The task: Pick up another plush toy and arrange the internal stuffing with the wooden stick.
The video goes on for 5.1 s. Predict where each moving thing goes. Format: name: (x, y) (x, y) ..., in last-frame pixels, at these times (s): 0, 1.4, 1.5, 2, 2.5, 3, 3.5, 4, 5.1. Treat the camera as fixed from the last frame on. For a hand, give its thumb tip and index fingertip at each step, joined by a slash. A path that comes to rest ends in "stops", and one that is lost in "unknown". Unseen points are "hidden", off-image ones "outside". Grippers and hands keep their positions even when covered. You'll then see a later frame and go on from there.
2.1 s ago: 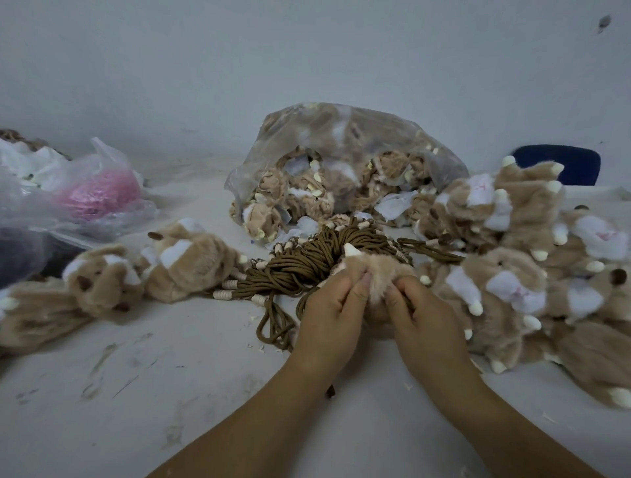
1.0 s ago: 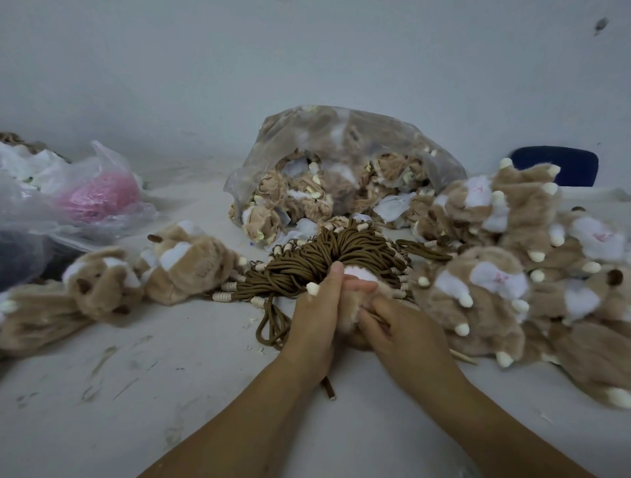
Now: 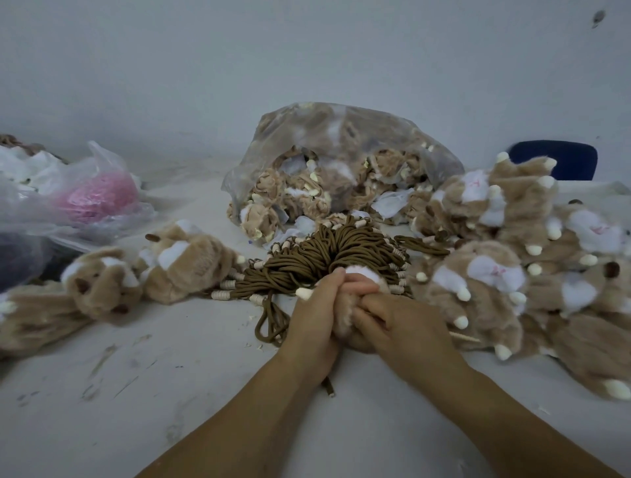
tan and white plush toy: (351, 306) (330, 283) (319, 270) (325, 250) (322, 275) (322, 270) (339, 282) (326, 296) (335, 291)
thin wooden stick: (404, 320) (372, 307) (370, 305) (383, 278) (376, 292) (382, 288) (382, 292) (374, 302) (363, 302)
left hand: (341, 268)/(368, 291) (295, 246)/(328, 250) (284, 244)/(306, 234) (315, 253)/(326, 233) (333, 253)/(308, 238) (314, 249)/(308, 233) (337, 255)/(344, 257) (310, 248)/(328, 276) (315, 250)/(336, 265)
right hand: (351, 308)/(360, 324) (361, 309)/(375, 322) (365, 306)/(384, 322) (390, 277)/(397, 311) (382, 292)/(404, 319) (381, 287)/(417, 314) (381, 297)/(417, 323) (372, 304)/(415, 323) (357, 304)/(395, 324)

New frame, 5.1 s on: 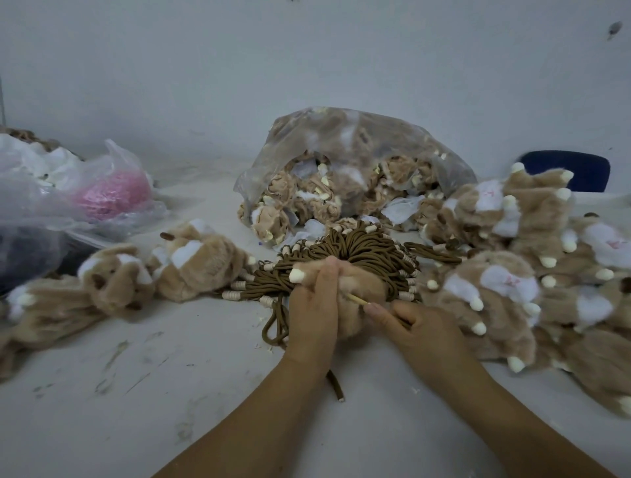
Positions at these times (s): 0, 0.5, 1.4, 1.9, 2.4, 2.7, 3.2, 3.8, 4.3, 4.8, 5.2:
tan and white plush toy: (347, 296) (351, 279) (353, 293) (349, 282) (337, 304) (349, 314) (337, 313) (341, 313) (343, 297) (338, 322) (350, 295)
thin wooden stick: (375, 307) (390, 299) (386, 304) (384, 292) (385, 310) (380, 306) (379, 309) (373, 306) (375, 302) (380, 304) (380, 298)
left hand: (328, 254)/(349, 269) (338, 262)/(337, 231) (357, 265)/(346, 249) (362, 262)/(349, 263) (340, 258)/(327, 288) (348, 268)/(364, 289) (343, 261)/(347, 284) (344, 271)/(351, 285) (329, 246)/(342, 251) (336, 263)/(339, 300) (339, 253)/(356, 263)
right hand: (369, 309)/(405, 330) (391, 301)/(420, 328) (391, 309)/(431, 332) (386, 299)/(417, 331) (390, 315)/(432, 330) (376, 312)/(414, 336) (385, 313)/(430, 332) (371, 314)/(414, 337) (372, 309)/(413, 335) (384, 309)/(432, 332) (374, 298)/(401, 342)

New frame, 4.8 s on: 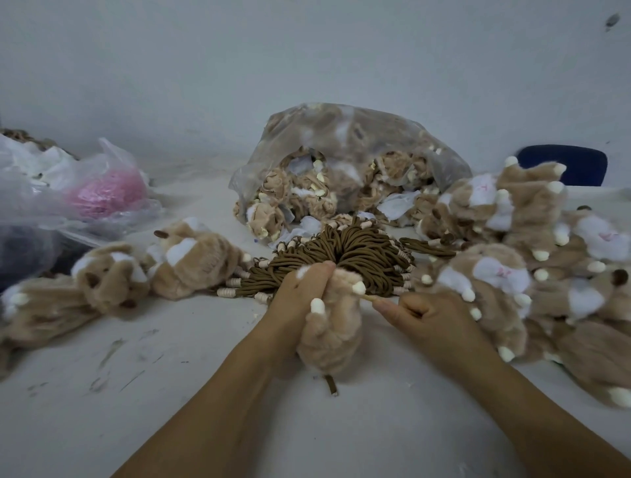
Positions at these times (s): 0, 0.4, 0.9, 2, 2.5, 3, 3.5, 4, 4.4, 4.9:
tan and white plush toy: (331, 317) (342, 291) (338, 281) (347, 284) (336, 279) (350, 290) (350, 295) (358, 312) (345, 304) (345, 308)
left hand: (329, 260)/(332, 296) (331, 249)/(348, 259) (303, 240)/(324, 255) (319, 255)/(339, 256) (309, 243)/(323, 247) (321, 244)/(348, 259) (318, 248)/(336, 251) (330, 250)/(356, 282) (320, 258)/(334, 274) (301, 243)/(332, 269)
right hand: (376, 304)/(424, 326) (367, 293)/(394, 337) (381, 298)/(419, 327) (367, 296)/(385, 339) (369, 298)/(411, 331) (370, 297)/(407, 327) (368, 297)/(391, 333) (373, 298)/(398, 327) (361, 302)/(394, 336) (378, 304)/(426, 325)

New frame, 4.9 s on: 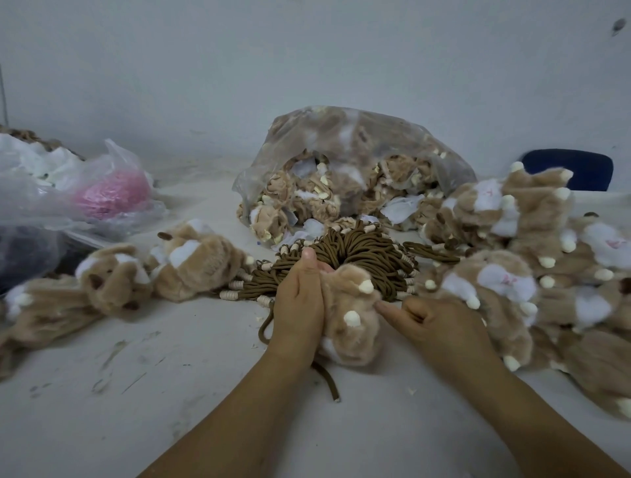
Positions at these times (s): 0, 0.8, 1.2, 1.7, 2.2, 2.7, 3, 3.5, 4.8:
tan and white plush toy: (348, 313) (345, 322) (353, 320) (357, 322) (373, 269) (317, 265) (350, 262) (340, 268) (359, 272)
left hand: (305, 247)/(335, 274) (313, 258)/(343, 286) (321, 256)/(353, 287) (334, 258)/(343, 296) (358, 272)/(356, 267) (291, 237)/(288, 228) (318, 248)/(320, 224) (328, 266)/(321, 231) (338, 265)/(358, 266)
right hand: (382, 309)/(430, 332) (384, 314)/(432, 334) (366, 313)/(395, 345) (367, 310)/(400, 345) (405, 278)/(407, 323) (378, 313)/(420, 339) (385, 301)/(414, 332) (380, 311)/(421, 333) (380, 305)/(410, 335)

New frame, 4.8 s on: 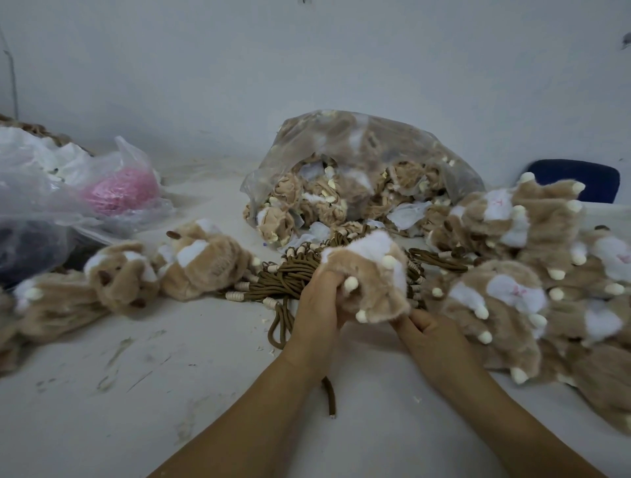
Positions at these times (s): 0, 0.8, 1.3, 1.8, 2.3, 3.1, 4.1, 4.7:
left hand: (348, 270)/(366, 272) (346, 255)/(370, 261) (320, 259)/(362, 272) (330, 254)/(358, 264) (356, 263)/(359, 254) (341, 252)/(372, 264) (349, 259)/(357, 262) (344, 254)/(350, 263)
right hand: (387, 311)/(417, 342) (381, 311)/(409, 337) (394, 313)/(423, 338) (377, 311)/(405, 340) (390, 310)/(409, 337) (383, 312)/(397, 339) (385, 312)/(410, 343) (394, 308)/(430, 338)

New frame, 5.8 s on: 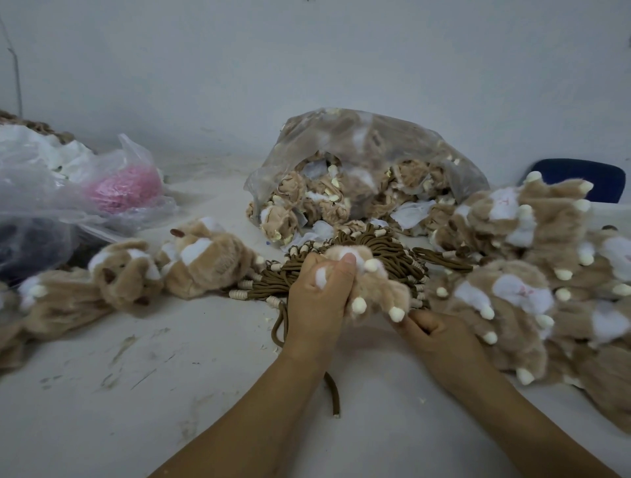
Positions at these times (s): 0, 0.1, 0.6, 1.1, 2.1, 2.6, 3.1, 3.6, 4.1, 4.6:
tan and white plush toy: (365, 284) (367, 287) (353, 270) (343, 263) (371, 283) (374, 290) (369, 278) (357, 296) (355, 288) (331, 276)
left hand: (350, 258)/(356, 277) (350, 261)/(354, 277) (334, 246)/(355, 247) (348, 254)/(350, 253) (347, 261)/(349, 270) (357, 265)/(377, 283) (342, 261)/(347, 256) (329, 270)/(343, 287) (330, 265)/(345, 274) (300, 253)/(320, 250)
right hand: (390, 317)/(427, 343) (386, 313)/(419, 346) (388, 315)/(428, 344) (395, 313)/(434, 342) (393, 310)/(424, 340) (381, 315)/(396, 348) (385, 314)/(411, 344) (394, 318)/(414, 338) (386, 316)/(418, 345) (400, 309)/(440, 341)

